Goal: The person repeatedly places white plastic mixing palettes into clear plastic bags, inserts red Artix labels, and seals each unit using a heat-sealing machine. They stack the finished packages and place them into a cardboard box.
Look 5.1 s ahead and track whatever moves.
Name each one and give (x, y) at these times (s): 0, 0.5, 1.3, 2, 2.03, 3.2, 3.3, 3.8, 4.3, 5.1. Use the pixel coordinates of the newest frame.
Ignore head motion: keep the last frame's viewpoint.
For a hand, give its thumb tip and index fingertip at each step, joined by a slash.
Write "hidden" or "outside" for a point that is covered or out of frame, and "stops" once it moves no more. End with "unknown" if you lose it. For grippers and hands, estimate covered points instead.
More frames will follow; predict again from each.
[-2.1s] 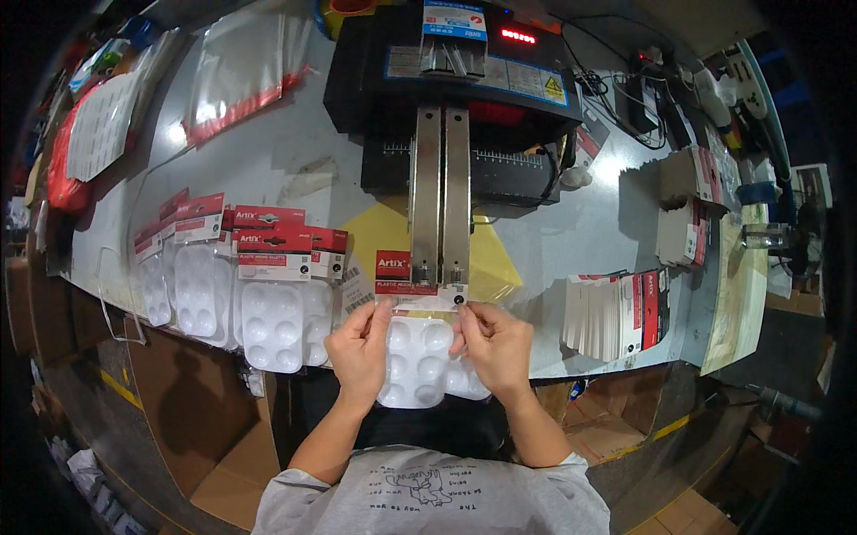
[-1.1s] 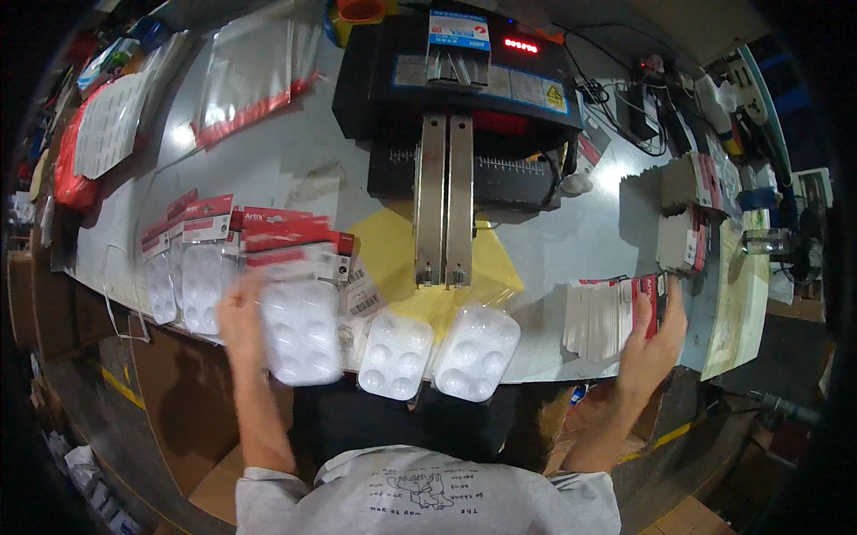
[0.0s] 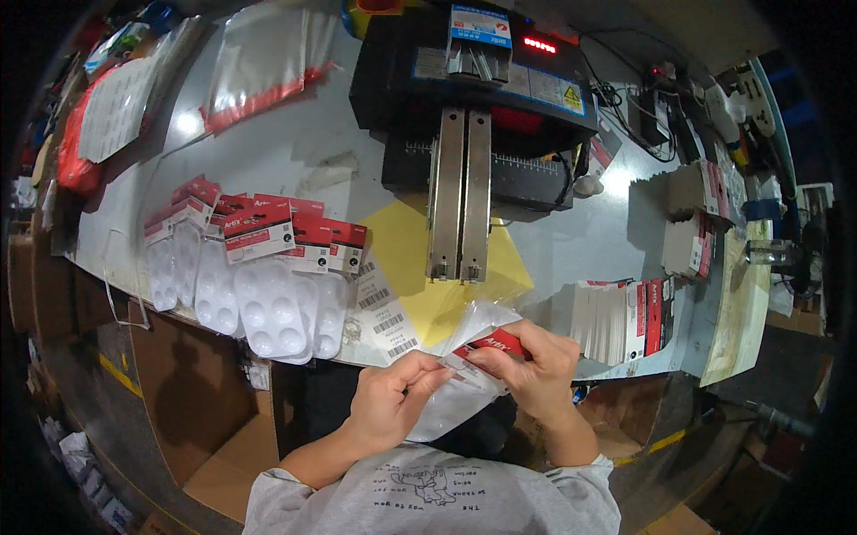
bagged white palette: (445, 399) (447, 396) (431, 336) (386, 321) stops
bagged white palette: (482, 321) (482, 321) (482, 321) (492, 352) (495, 352) (445, 394) (446, 394) (448, 394) (450, 393) (430, 338)
red Artix header card: (487, 353) (480, 351) (421, 256) (393, 252) stops
red Artix header card: hidden hidden hidden (653, 303) (654, 304) (487, 335) (486, 336) (486, 340) (481, 350) (419, 256)
left hand: (442, 373)/(442, 370) (430, 364)/(429, 363) (393, 277)/(398, 288) (478, 314)/(455, 299) (479, 314)/(456, 300) (440, 364)/(451, 359) (437, 364)/(445, 359) (442, 365)/(443, 360) (437, 368)/(438, 365) (393, 282)/(395, 295)
right hand: (467, 356)/(493, 337) (492, 328)/(495, 333) (486, 287)/(474, 293) (624, 307)/(672, 297) (624, 306)/(671, 296) (473, 343)/(487, 321) (471, 344)/(485, 323) (489, 324)/(493, 316) (490, 329)/(489, 325) (483, 294)/(474, 302)

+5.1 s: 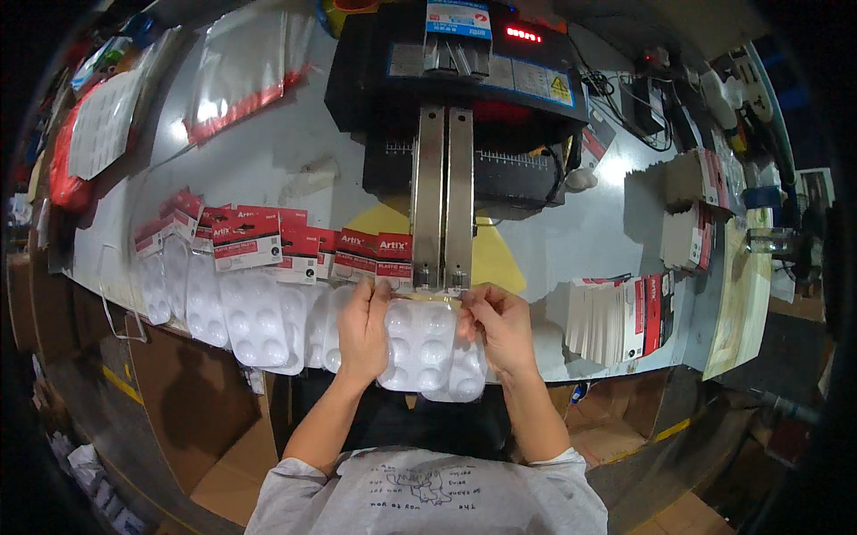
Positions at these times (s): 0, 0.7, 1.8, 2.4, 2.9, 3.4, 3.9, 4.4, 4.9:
bagged white palette: (419, 345) (309, 331) stops
bagged white palette: (462, 374) (462, 374) (435, 415) (419, 397) (423, 350) (301, 339) (250, 323) stops
bagged white palette: hidden hidden (470, 374) (470, 374) (470, 374) (470, 374) (457, 361) (432, 415) (427, 414)
red Artix header card: (403, 262) (314, 255) stops
red Artix header card: hidden (648, 293) (473, 365) (428, 324) (403, 264) (294, 266) (252, 243) stops
red Artix header card: hidden hidden hidden hidden hidden hidden (651, 301) (477, 360) (469, 359)
left hand: (381, 288)/(383, 301) (368, 300)/(343, 286) (437, 378)/(434, 374) (382, 344)/(394, 350) (382, 293)/(385, 307) (265, 276)/(261, 269) (440, 323)/(426, 319) (431, 373)/(434, 368) (426, 370)/(428, 362)
right hand: (473, 297)/(465, 305) (627, 287)/(678, 280) (455, 365)/(480, 353) (476, 348)/(465, 352) (474, 298)/(464, 308) (638, 292)/(676, 278) (631, 294)/(665, 296) (465, 353)/(478, 337) (473, 342)/(478, 333)

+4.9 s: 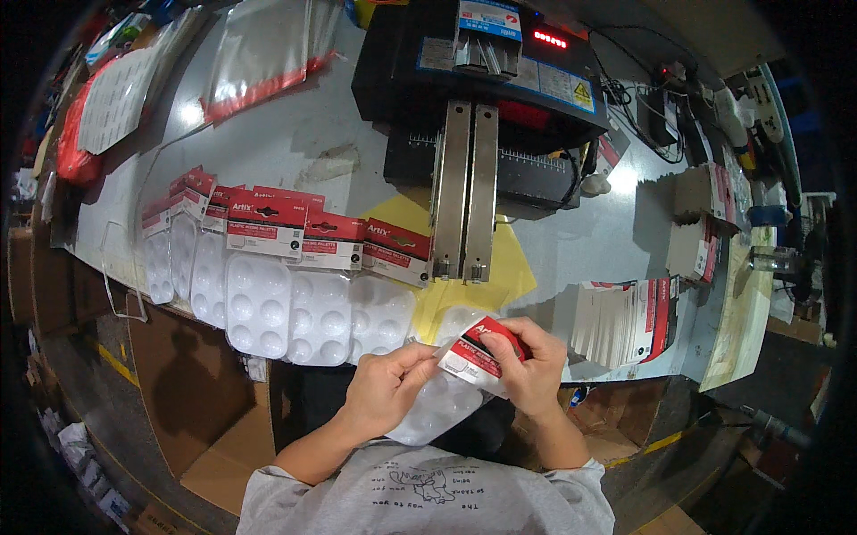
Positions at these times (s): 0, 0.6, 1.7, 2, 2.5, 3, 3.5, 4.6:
bagged white palette: (435, 407) (440, 403) (421, 376) (419, 378) (418, 379) (430, 394) (422, 387) (426, 366)
red Artix header card: (479, 354) (475, 356) (437, 307) (439, 307) (432, 310) (449, 326) (437, 315) (433, 296)
left hand: (436, 363)/(437, 355) (439, 362)/(443, 362) (389, 317)/(398, 327) (389, 315)/(399, 327) (387, 323)/(394, 332) (404, 338)/(406, 351) (388, 331)/(395, 349) (390, 300)/(398, 316)
right hand: (484, 337)/(490, 329) (472, 346)/(484, 336) (477, 344)/(468, 351) (473, 346)/(470, 351) (476, 340)/(469, 354) (491, 313)/(493, 312) (477, 353)/(471, 359) (479, 321)/(475, 329)

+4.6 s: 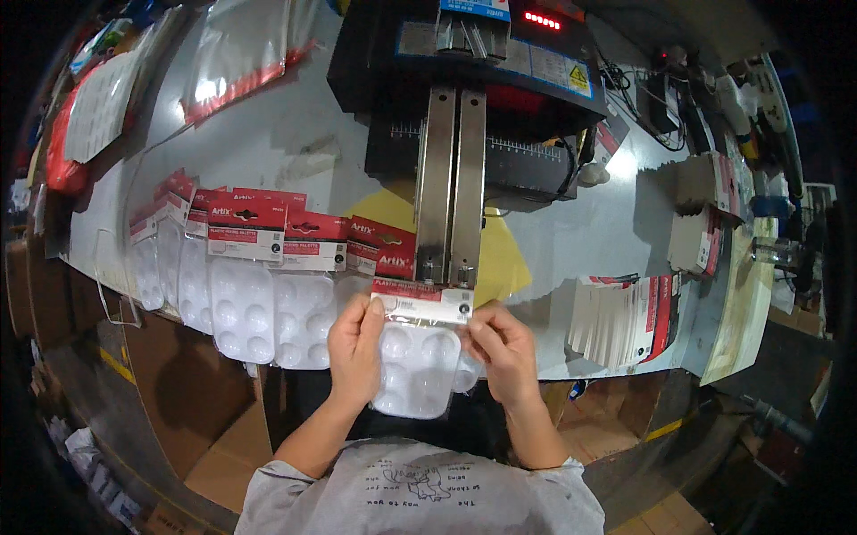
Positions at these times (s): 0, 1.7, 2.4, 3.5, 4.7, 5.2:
bagged white palette: (415, 370) (339, 328) (339, 328) (339, 328) hidden hidden
bagged white palette: (466, 372) (434, 403) (419, 416) (412, 397) (322, 338) (310, 305)
red Artix header card: (420, 297) (349, 248) (349, 248) (349, 248) hidden hidden
red Artix header card: hidden (480, 346) (467, 373) (439, 322) (299, 255) (295, 220)
left hand: (377, 301)/(386, 317) (436, 370)/(441, 361) (424, 362)/(428, 356) (391, 335)/(400, 339) (324, 308)/(270, 276) (277, 274)/(219, 241)
right hand: (471, 321)/(466, 329) (464, 340)/(485, 326) (471, 357)/(463, 341) (477, 355)/(470, 372) (407, 310)/(409, 302) (301, 299)/(349, 251)

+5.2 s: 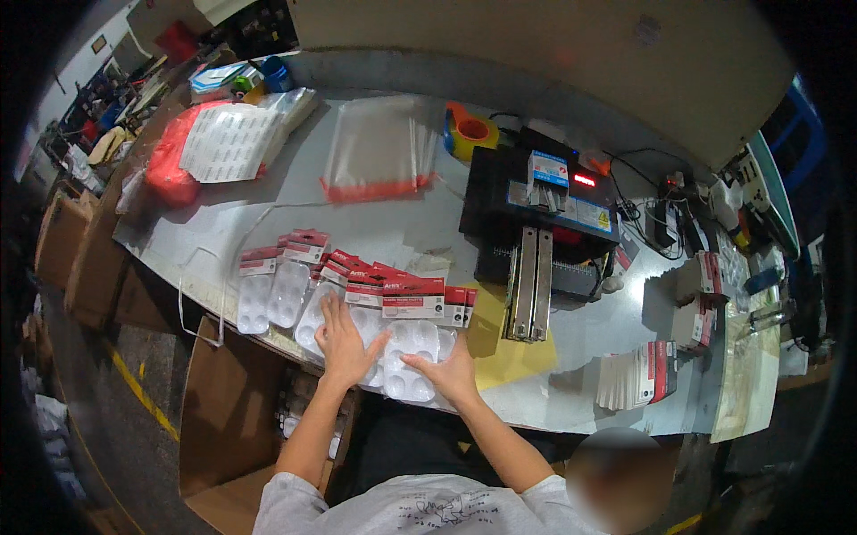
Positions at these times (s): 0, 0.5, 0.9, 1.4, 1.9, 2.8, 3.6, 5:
bagged white palette: (411, 361) (399, 357) (447, 353) (384, 330) (404, 336) hidden hidden hidden
red Artix header card: (412, 298) (402, 293) (451, 284) (387, 266) (426, 273) hidden hidden hidden
bunch of packaged palettes: (359, 316) (355, 315) (374, 319) (355, 303) (387, 308) (414, 321) (342, 288) (288, 352)
left hand: (383, 336)/(339, 300) (371, 324)/(340, 294) (367, 323)/(338, 299) (368, 323)/(340, 312) (393, 329)/(351, 281) (408, 384)/(370, 297) (377, 294)/(353, 283) (300, 399)/(281, 351)
right hand: (409, 354)/(445, 328) (396, 354)/(401, 334) (431, 351)/(449, 329) (382, 324)/(406, 298) (399, 342)/(413, 307) (433, 387)/(438, 324) (375, 300)/(382, 283) (307, 389)/(329, 328)

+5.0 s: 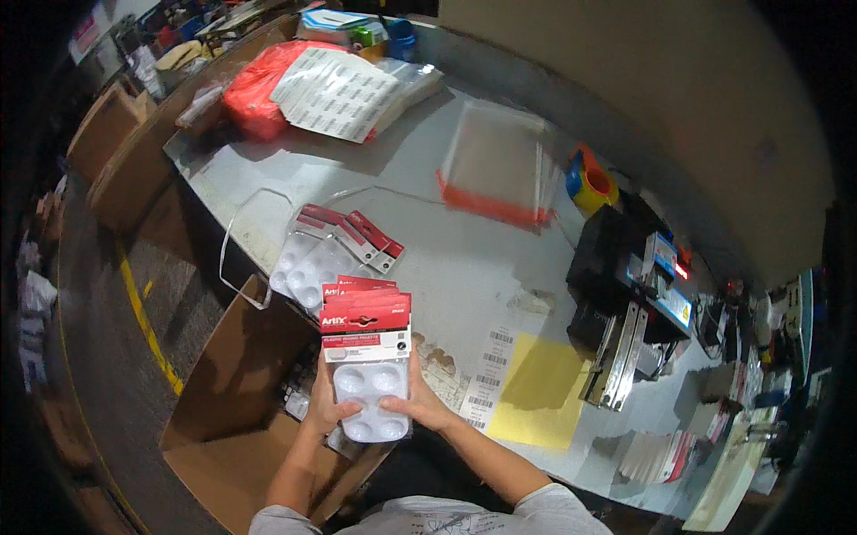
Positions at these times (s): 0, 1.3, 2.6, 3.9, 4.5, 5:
bunch of packaged palettes: (367, 358) (432, 337) (467, 416) (465, 412) (462, 416) (478, 427)
right hand: (376, 403)/(404, 335) (434, 392)/(472, 316) (467, 490)/(473, 481) (471, 490)/(477, 479) (469, 492)/(504, 449) (477, 501)/(522, 445)

